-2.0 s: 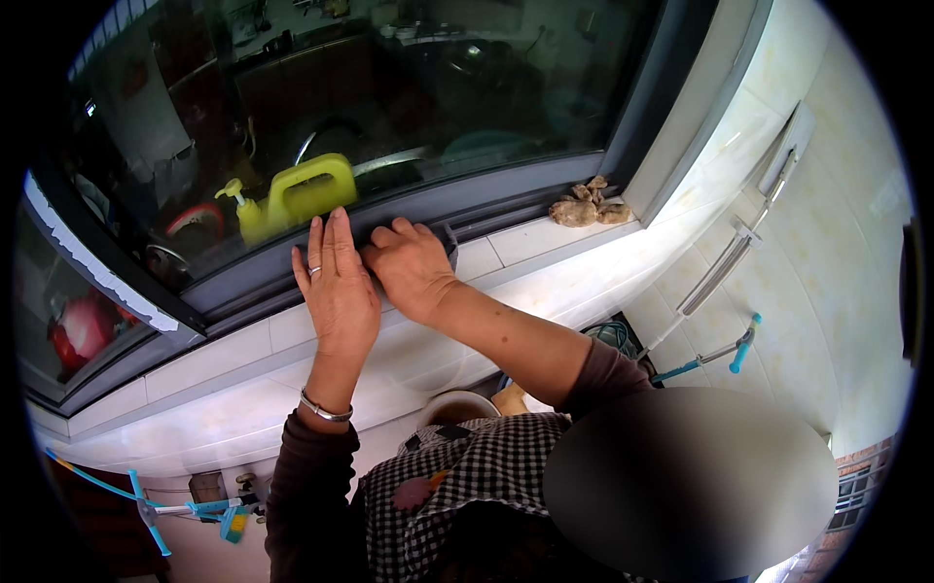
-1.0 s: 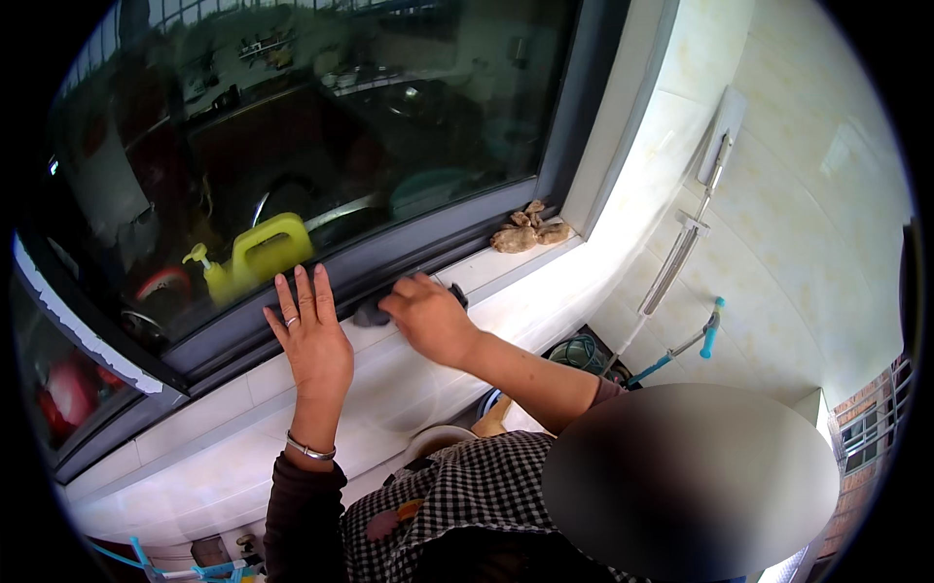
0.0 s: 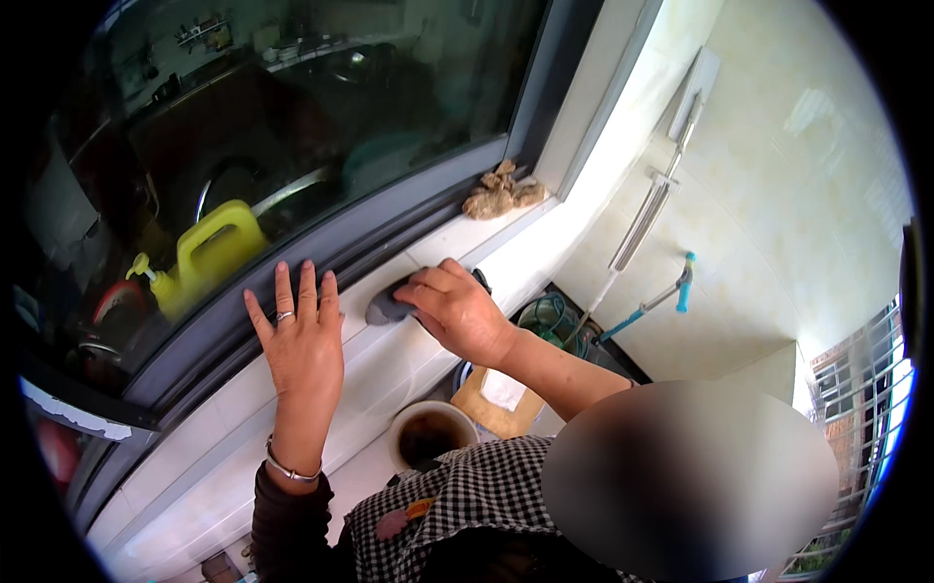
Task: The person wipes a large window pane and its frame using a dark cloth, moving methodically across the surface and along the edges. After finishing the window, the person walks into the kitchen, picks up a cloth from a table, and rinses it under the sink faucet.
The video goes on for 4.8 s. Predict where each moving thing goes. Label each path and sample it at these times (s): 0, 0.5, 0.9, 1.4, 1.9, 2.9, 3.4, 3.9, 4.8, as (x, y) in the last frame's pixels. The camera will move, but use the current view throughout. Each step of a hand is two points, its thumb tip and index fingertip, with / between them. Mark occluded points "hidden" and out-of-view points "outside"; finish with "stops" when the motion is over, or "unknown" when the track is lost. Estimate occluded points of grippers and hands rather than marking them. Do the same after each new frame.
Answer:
dark grey cloth: (409, 299) (579, 123) (606, 38) (573, 89) (574, 80) (584, 51) (639, 9) outside outside
left hand: (336, 313)/(329, 275) (537, 182)/(525, 157) (531, 147)/(529, 115) (532, 156)/(525, 136) (532, 160)/(523, 137) (534, 160)/(527, 137) (536, 164)/(527, 140) (531, 154)/(521, 124) (527, 173)/(517, 143)
right hand: (431, 302)/(408, 286) (566, 139)/(561, 136) (581, 62)/(577, 61) (563, 119)/(559, 118) (561, 104)/(557, 102) (573, 75)/(569, 72) (631, 36)/(615, 22) unknown

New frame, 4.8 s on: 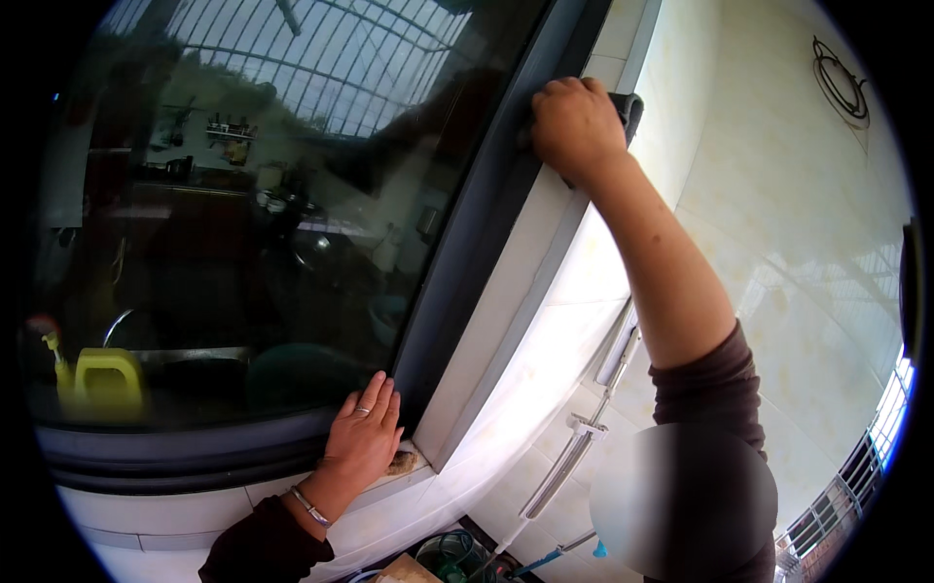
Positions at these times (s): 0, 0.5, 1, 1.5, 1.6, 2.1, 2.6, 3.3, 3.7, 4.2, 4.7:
dark grey cloth: (616, 114) (562, 176) (613, 128) (599, 87) (603, 69) outside (609, 41) outside outside (610, 23) (604, 28)
left hand: (397, 429)/(389, 397) (397, 425)/(393, 395) (439, 315)/(445, 274) (484, 149)/(489, 114) (497, 119)/(509, 85) (539, 64)/(544, 45) (545, 62)/(541, 21) (543, 63)/(546, 23) (538, 60)/(538, 21) (543, 58)/(545, 18) (543, 49)/(549, 7)
right hand: (531, 125)/(535, 123) (503, 211)/(485, 194) (539, 144)/(529, 132) (534, 117)/(528, 115) (539, 95)/(533, 89) outside (582, 15)/(577, 13) outside outside outside/(592, 1) (589, 6)/(591, 9)

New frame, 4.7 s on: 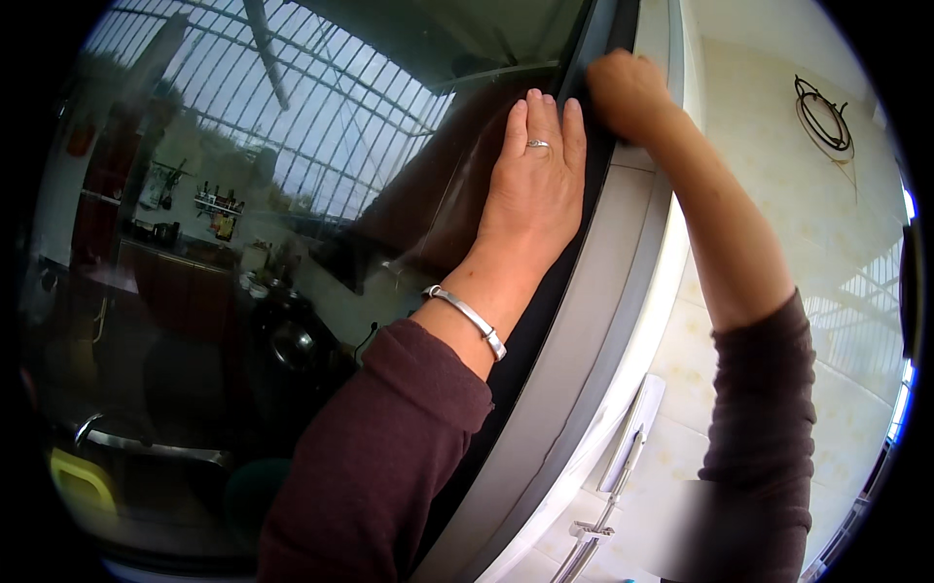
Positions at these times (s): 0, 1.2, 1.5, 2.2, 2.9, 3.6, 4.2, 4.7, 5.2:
dark grey cloth: (620, 124) (603, 134) (623, 122) (554, 233) (558, 231) (617, 43) (630, 107) (595, 223) (591, 138)
left hand: (561, 159)/(568, 103) (553, 169)/(560, 129) (559, 153)/(567, 108) (510, 145)/(550, 77) (488, 272)/(516, 211) (533, 231)/(523, 176) (526, 225)/(521, 176) (511, 210)/(526, 158) (516, 230)/(529, 183)
right hand: (605, 97)/(606, 101) (605, 105)/(605, 106) (599, 86)/(600, 88) (545, 205)/(539, 197) (560, 212)/(556, 209) (622, 45)/(626, 39) (617, 76)/(610, 74) (582, 178)/(573, 180) (603, 122)/(584, 98)

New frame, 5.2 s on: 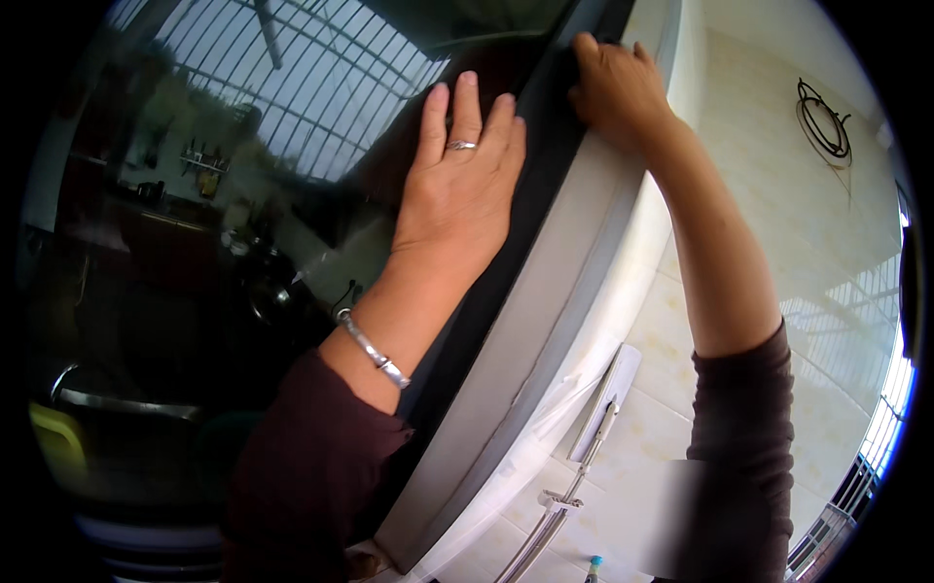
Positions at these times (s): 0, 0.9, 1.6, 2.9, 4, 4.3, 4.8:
dark grey cloth: (587, 95) (616, 34) (547, 135) (501, 169) outside (540, 69) (504, 213)
left hand: (503, 169)/(518, 124) (547, 129)/(552, 82) (496, 118)/(543, 57) (421, 193)/(442, 135) (503, 183)/(522, 118) (511, 171)/(519, 88) (472, 196)/(478, 133)
right hand: (599, 80)/(582, 56) (621, 20)/(618, 18) (566, 123)/(570, 122) (477, 223)/(473, 225) (609, 6)/outside (558, 80)/(533, 60) (522, 233)/(515, 233)

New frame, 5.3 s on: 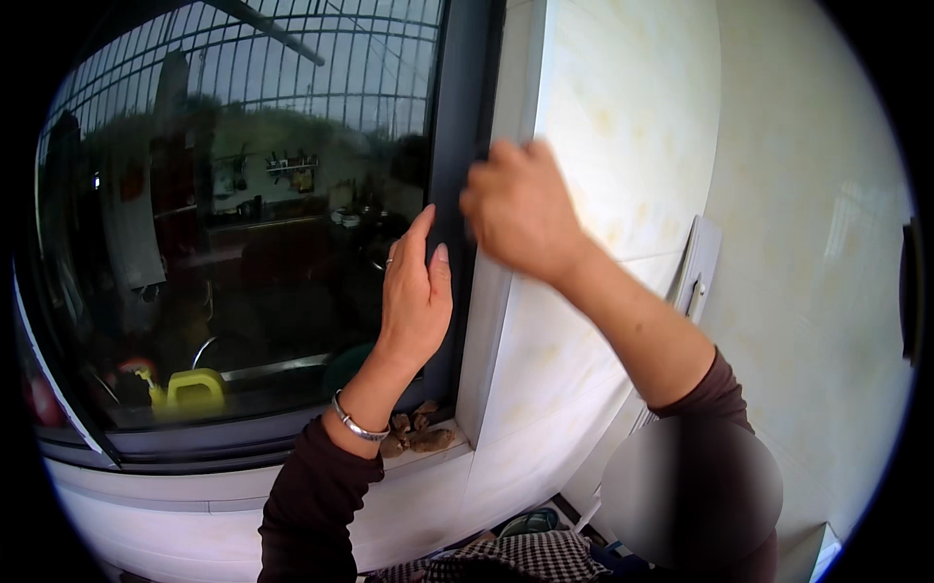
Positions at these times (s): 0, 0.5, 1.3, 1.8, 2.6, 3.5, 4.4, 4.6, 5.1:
dark grey cloth: (479, 204) (518, 86) (523, 38) (500, 416) outside hidden hidden hidden hidden
left hand: (440, 249)/(430, 209) (493, 344)/(476, 283) (500, 348)/(491, 291) (480, 365)/(469, 300) outside unknown
right hand: (485, 214)/(490, 219) (540, 108)/(532, 75) (558, 32)/(552, 3) (498, 430)/(494, 427) outside unknown

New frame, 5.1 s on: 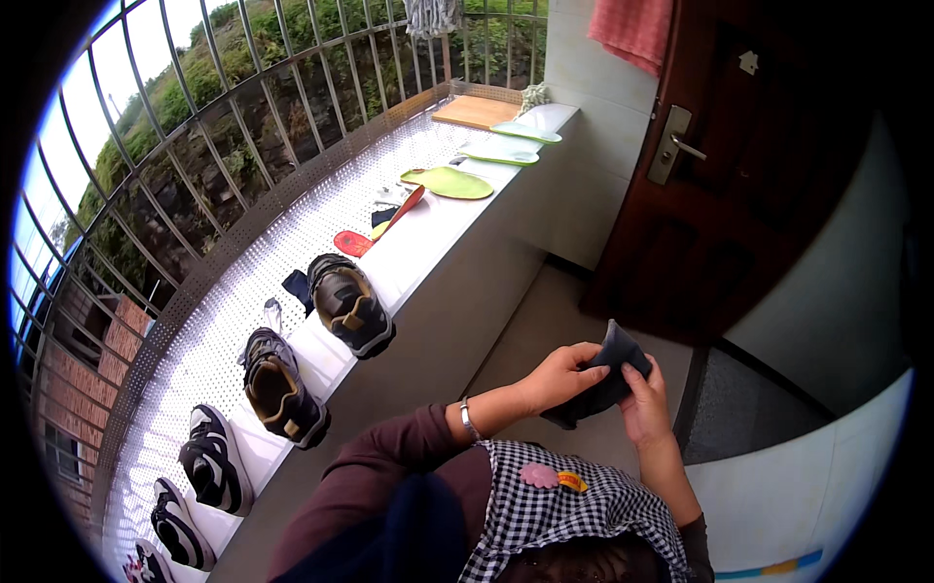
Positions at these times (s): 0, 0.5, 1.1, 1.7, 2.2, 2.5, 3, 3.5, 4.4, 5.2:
dark grey cloth: (606, 375) (597, 191) (564, 97) (549, 106) (573, 104) hidden hidden hidden hidden hidden
left hand: (605, 372)/(613, 357) (599, 214)/(595, 205) (558, 159)/(553, 140) (558, 157)/(554, 136) (624, 188)/(625, 180) (702, 234)/(699, 237) (791, 351)/(794, 354) (831, 362)/(836, 366) (863, 415)/(863, 420) unknown
right hand: (627, 366)/(625, 350) (605, 221)/(603, 213) (561, 104)/(556, 102) (549, 131)/(550, 118) (650, 280)/(649, 288) (704, 301)/(702, 304) (784, 355)/(783, 357) (812, 398)/(804, 399) (836, 447)/(834, 453) (836, 514)/(835, 526)

